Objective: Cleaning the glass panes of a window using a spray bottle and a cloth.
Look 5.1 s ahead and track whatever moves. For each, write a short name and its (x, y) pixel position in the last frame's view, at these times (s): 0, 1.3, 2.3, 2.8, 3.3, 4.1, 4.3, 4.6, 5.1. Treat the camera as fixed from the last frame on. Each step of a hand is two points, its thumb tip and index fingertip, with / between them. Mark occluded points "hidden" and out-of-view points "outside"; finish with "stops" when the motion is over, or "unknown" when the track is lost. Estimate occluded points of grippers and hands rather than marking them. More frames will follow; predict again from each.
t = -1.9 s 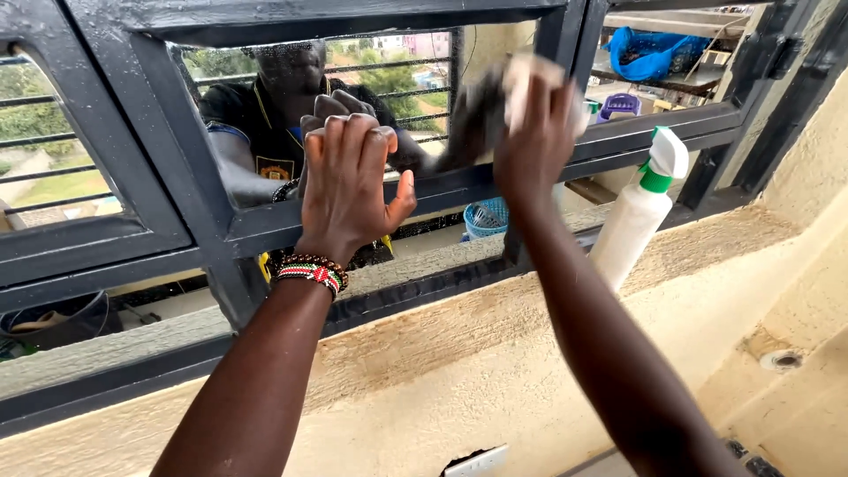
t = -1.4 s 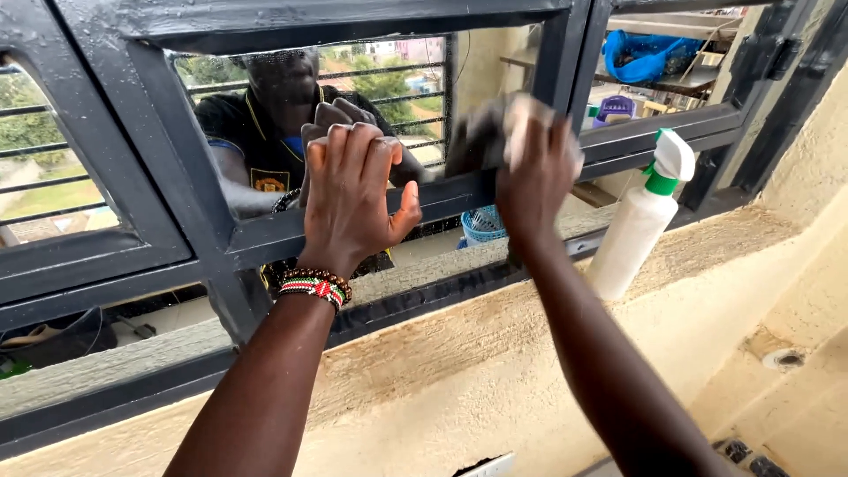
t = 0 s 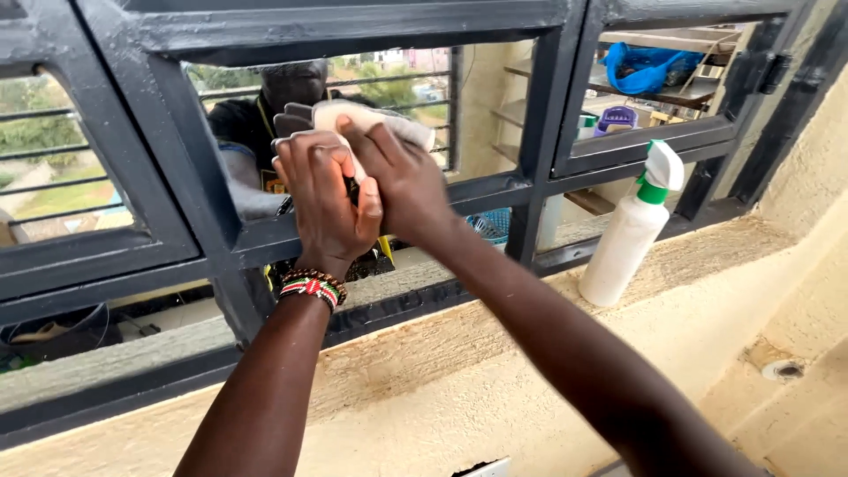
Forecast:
pale pink cloth: (368, 129) (253, 144) (462, 174) (294, 211) (339, 201) (207, 103) (221, 108) (318, 94) (486, 76)
left hand: (377, 181)/(350, 170) (203, 176)/(183, 155) (197, 174)/(194, 162) (222, 171)/(209, 164) (232, 182)/(205, 159) (200, 189)/(184, 156) (193, 181)/(184, 152) (194, 185)/(175, 156) (231, 172)/(213, 161)
right hand: (362, 169)/(360, 116) (245, 208)/(218, 165) (452, 177)/(453, 172) (300, 247)/(289, 219) (335, 240)/(322, 206) (230, 127)/(206, 93) (247, 150)/(214, 94) (295, 115)/(300, 88) (473, 96)/(466, 60)

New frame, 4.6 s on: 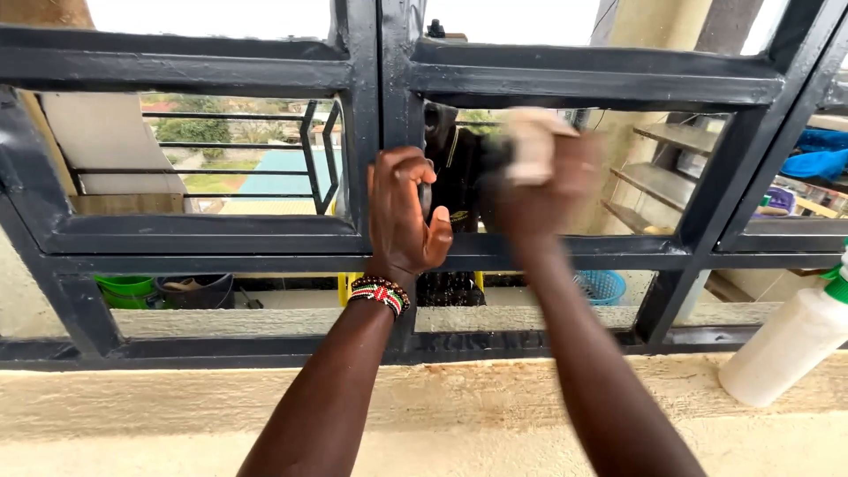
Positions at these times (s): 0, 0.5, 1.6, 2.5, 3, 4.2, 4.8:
pale pink cloth: (533, 140) (707, 147) (738, 150) (651, 233) (643, 245) (582, 309) (342, 398)
left hand: (448, 204)/(431, 177) (461, 196)/(448, 185) (574, 235)/(566, 211) (580, 251)/(575, 220) (477, 211)/(456, 185) (448, 392)/(447, 382) (331, 394)/(310, 377)
right hand: (505, 155)/(519, 133) (683, 163)/(691, 130) (707, 178)/(772, 143) (647, 251)/(653, 231) (631, 272)/(630, 245) (573, 304)/(571, 291) (353, 390)/(359, 379)

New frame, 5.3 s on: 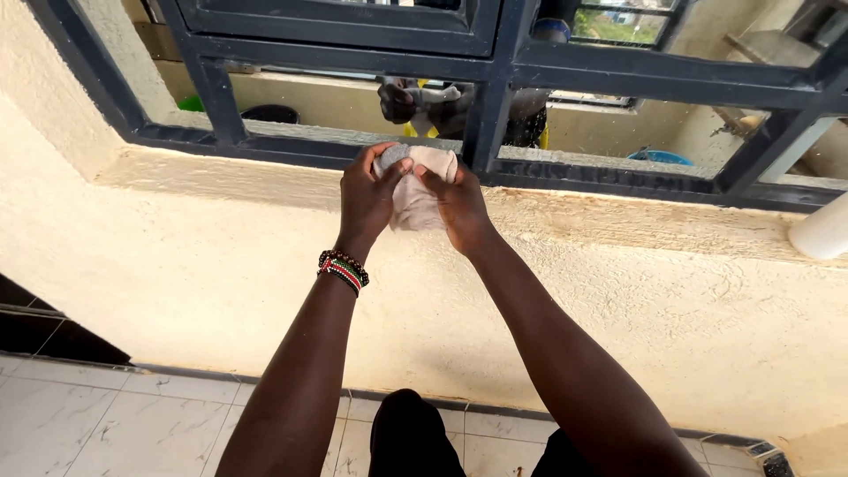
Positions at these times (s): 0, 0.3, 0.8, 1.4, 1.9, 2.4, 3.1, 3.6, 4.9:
pale pink cloth: (417, 184) (408, 189) (417, 211) stops
white spray bottle with green collar: (824, 231) (824, 231) (824, 231) (824, 231) (792, 194) (608, 250) (593, 258) (567, 267) (600, 242)
left hand: (408, 162)/(399, 146) (399, 161)/(388, 145) (495, 197)/(509, 177) (699, 244)/(719, 231) (605, 189)/(611, 182) (589, 175)/(580, 146) (589, 173)/(585, 137) (546, 170)/(531, 120) (574, 179)/(588, 131)
right hand: (421, 168)/(417, 160) (413, 183)/(414, 183) (514, 192)/(515, 189) outside outside (640, 200)/(633, 191) (631, 215)/(622, 207) (590, 223)/(587, 214) (630, 196)/(629, 189)

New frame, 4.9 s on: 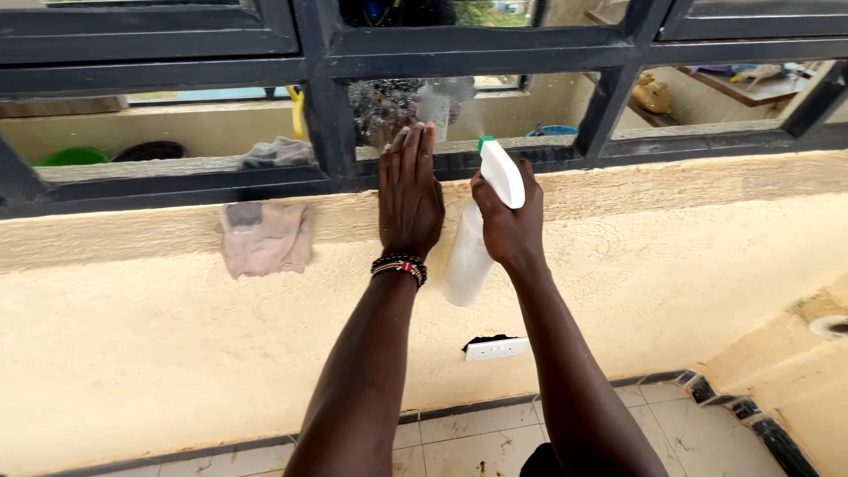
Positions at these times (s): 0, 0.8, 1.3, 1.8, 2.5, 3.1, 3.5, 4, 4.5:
white spray bottle with green collar: (476, 233) (555, 228) (559, 234) (519, 264) (462, 267) (497, 273) (524, 271) (559, 267) (463, 270)
left hand: (429, 174)/(428, 123) (449, 172)/(448, 124) (448, 171)/(445, 125) (443, 173)/(439, 126) (385, 179)/(367, 125) (426, 178)/(429, 133) (442, 183)/(434, 138) (440, 182)/(432, 138) (398, 181)/(379, 130)
right hand: (478, 185)/(477, 178) (575, 173)/(578, 165) (584, 182)/(590, 177) (526, 202)/(526, 202) (455, 210)/(450, 207) (489, 210)/(486, 213) (528, 208)/(526, 212) (576, 203)/(574, 212) (452, 216)/(449, 207)

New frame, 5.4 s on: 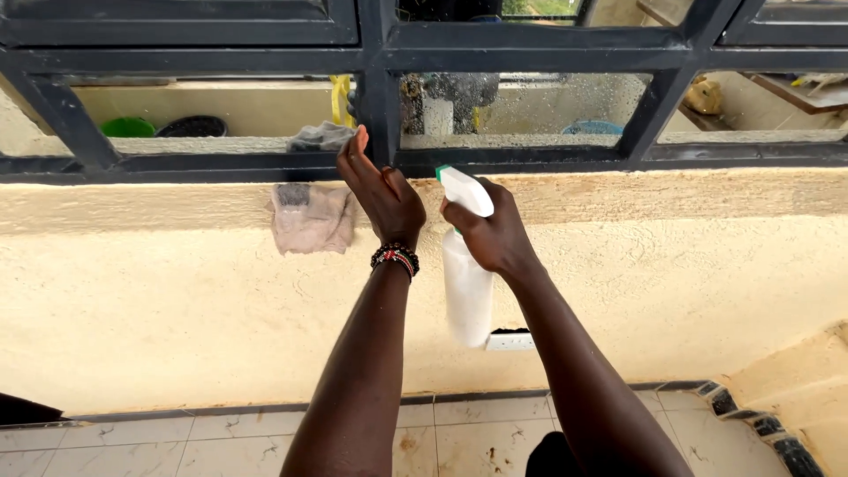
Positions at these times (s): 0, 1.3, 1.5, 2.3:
white spray bottle with green collar: (466, 268) (585, 253) (613, 247) (691, 224)
left hand: (384, 170)/(361, 126) (521, 177)/(519, 128) (525, 175)/(522, 127) (535, 177)/(538, 131)
right hand: (446, 209)/(449, 208) (594, 186)/(595, 173) (630, 187)/(629, 184) (722, 174)/(721, 157)

